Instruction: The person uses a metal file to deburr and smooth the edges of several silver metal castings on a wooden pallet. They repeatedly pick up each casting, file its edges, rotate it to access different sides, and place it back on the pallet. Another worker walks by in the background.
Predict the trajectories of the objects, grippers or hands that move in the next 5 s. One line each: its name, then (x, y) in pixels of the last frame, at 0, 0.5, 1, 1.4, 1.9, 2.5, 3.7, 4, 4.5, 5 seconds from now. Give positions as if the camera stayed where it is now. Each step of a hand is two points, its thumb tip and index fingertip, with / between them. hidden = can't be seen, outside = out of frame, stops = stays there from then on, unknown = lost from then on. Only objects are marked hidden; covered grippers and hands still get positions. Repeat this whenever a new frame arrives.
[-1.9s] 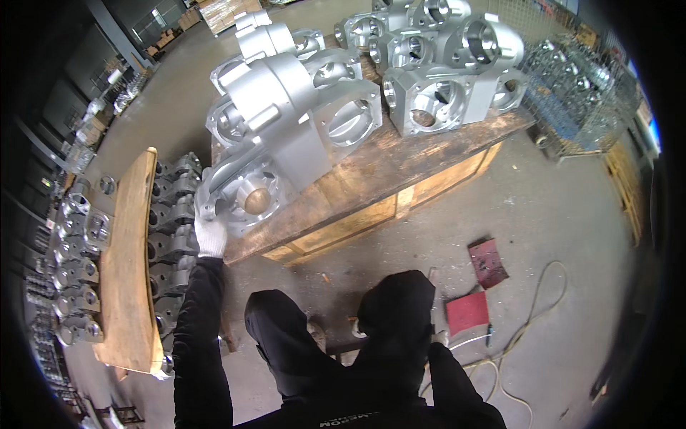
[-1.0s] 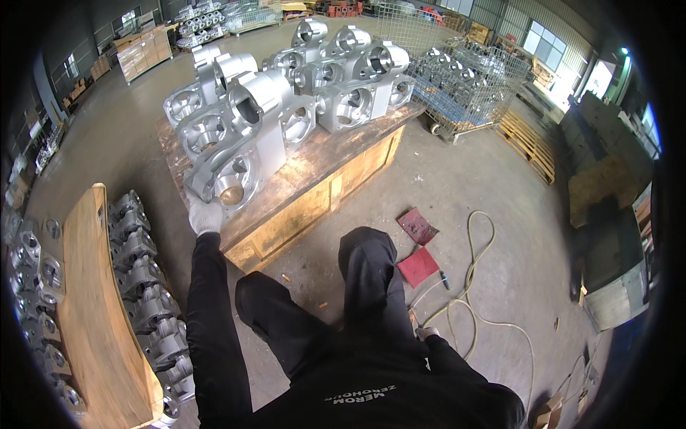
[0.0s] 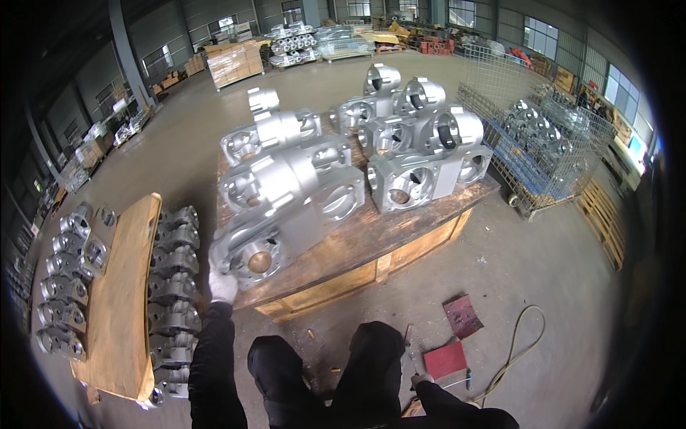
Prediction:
silver metal casting: (292, 209) (290, 211) (294, 213) (293, 229) (267, 233) (271, 236) (263, 237) (268, 236) stops
metal hand file: (414, 360) (414, 364) (428, 361) (441, 372) (434, 348) (453, 286) (314, 249) (307, 256) (302, 222) (325, 222)
left hand: (234, 269)/(219, 252) (233, 269)/(217, 251) (246, 266)/(217, 248) (234, 279)/(207, 254) (222, 206)/(217, 178) (229, 187)/(232, 175) (244, 179)/(235, 163) (249, 171)/(246, 163) (246, 173)/(249, 170) (243, 172)/(247, 169)
right hand: (412, 379)/(415, 382) (414, 376)/(414, 382) (419, 388)/(425, 382) (425, 391)/(434, 386) (426, 358)/(424, 360) (440, 312)/(447, 304) (316, 283)/(318, 245) (311, 282)/(315, 248) (308, 273)/(311, 236) (326, 265)/(329, 232)

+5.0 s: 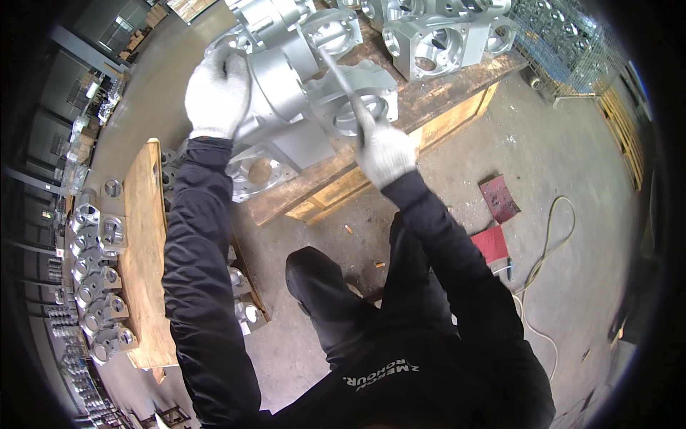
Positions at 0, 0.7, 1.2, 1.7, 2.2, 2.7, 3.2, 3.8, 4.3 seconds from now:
metal hand file: (349, 93) (366, 88) (369, 92) (382, 108) (389, 86) (389, 82) (402, 93) (386, 76) (378, 68)
left hand: (236, 55)/(240, 52) (232, 58)/(237, 53) (228, 58)/(233, 53) (229, 60)/(233, 55) (230, 61)/(235, 59) (226, 63)/(232, 59) (222, 68)/(228, 64) stops
right hand: (360, 144)/(357, 103) (371, 141)/(375, 99) (379, 141)/(379, 103) (390, 133)/(386, 104) (399, 128)/(397, 94) (407, 122)/(403, 94) (420, 112)/(408, 93) (408, 97)/(395, 79) (402, 90)/(390, 80)

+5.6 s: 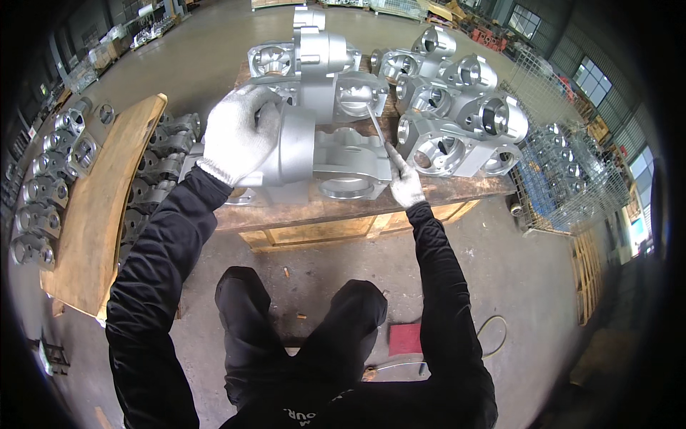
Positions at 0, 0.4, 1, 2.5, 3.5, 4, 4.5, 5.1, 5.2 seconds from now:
silver metal casting: (287, 163) (283, 171) (271, 188) (277, 180) (291, 156) (293, 150) stops
metal hand file: (382, 137) (395, 152) (387, 156) (327, 149) (312, 159) (307, 154) (318, 151) (317, 125) (318, 126)
left hand: (265, 108)/(275, 100) (266, 173)/(276, 147) (276, 244)/(287, 211) (263, 182)/(274, 162) (259, 79)/(269, 79) stops
right hand: (392, 171)/(389, 151) (408, 167)/(404, 160) (392, 166)/(390, 156) (328, 162)/(321, 151) (299, 180)/(288, 178) (300, 179)/(278, 191) (322, 167)/(310, 159) (329, 155)/(313, 147) (332, 154)/(323, 140)

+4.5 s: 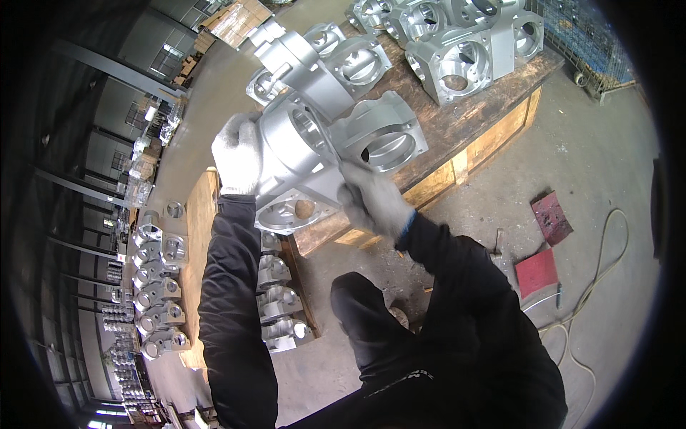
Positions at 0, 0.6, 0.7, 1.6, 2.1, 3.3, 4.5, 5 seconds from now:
metal hand file: (331, 148) (320, 125) (323, 124) (284, 102) (291, 114) (303, 125) (326, 151) (306, 123)
left hand: (245, 125)/(258, 119) (247, 126)/(259, 118) (249, 127)/(260, 119) (251, 125)/(263, 117) (234, 113)/(236, 102) (242, 111)/(240, 101) (253, 107)/(260, 108) (258, 106)/(262, 106)
right hand: (342, 161)/(332, 159) (346, 144)/(332, 144) (348, 141)/(340, 131) (330, 121)/(325, 109) (331, 126)/(308, 107) (341, 149)/(320, 121) (340, 183)/(334, 148) (341, 162)/(327, 133)

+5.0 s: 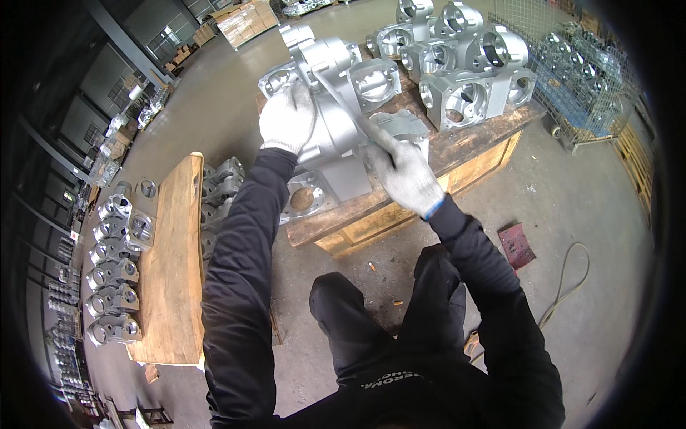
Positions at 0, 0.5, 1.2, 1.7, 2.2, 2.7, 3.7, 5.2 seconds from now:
silver metal casting: (339, 153) (339, 153) (350, 153) (349, 152) (343, 150) (340, 152) (340, 149) (353, 155)
metal hand file: (347, 112) (336, 89) (354, 117) (359, 151) (353, 153) (360, 141) (356, 137) (353, 148)
left hand: (304, 87)/(300, 90) (310, 86)/(295, 73) (344, 102)/(340, 87) (366, 97)/(351, 102) (328, 79)/(320, 73) (322, 81)/(312, 88) (323, 83)/(313, 91) (355, 97)/(332, 90)
right hand: (371, 151)/(362, 125) (361, 124)/(354, 102) (368, 137)/(357, 135) (363, 165)/(353, 176) (349, 172)/(337, 173) (340, 171)/(348, 153) (347, 171)/(357, 145) (342, 180)/(340, 167)

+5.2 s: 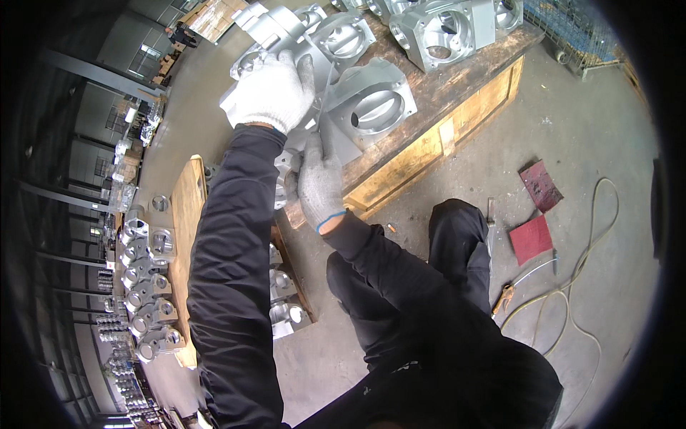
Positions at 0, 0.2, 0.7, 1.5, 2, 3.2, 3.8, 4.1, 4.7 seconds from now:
silver metal casting: (324, 123) (324, 122) (317, 120) (315, 122) (308, 123) (309, 126) (305, 124) (307, 127) (296, 129)
metal hand file: (320, 116) (320, 115) (329, 135) (340, 138) (325, 134) (321, 102) (332, 125) (330, 117) (344, 118)
left hand: (305, 62)/(282, 62) (307, 62)/(286, 63) (334, 72)/(307, 69) (314, 74)/(299, 69) (266, 62)/(257, 65) (272, 55)/(264, 65) (286, 56)/(282, 75) (289, 52)/(287, 76) (303, 49)/(299, 70)
right hand: (314, 155)/(314, 140) (321, 137)/(307, 136) (328, 133)/(324, 139) (352, 156)/(342, 160) (325, 134)/(310, 144) (312, 145)/(309, 131) (323, 144)/(329, 128) (324, 144)/(334, 123) (338, 141)/(351, 111)

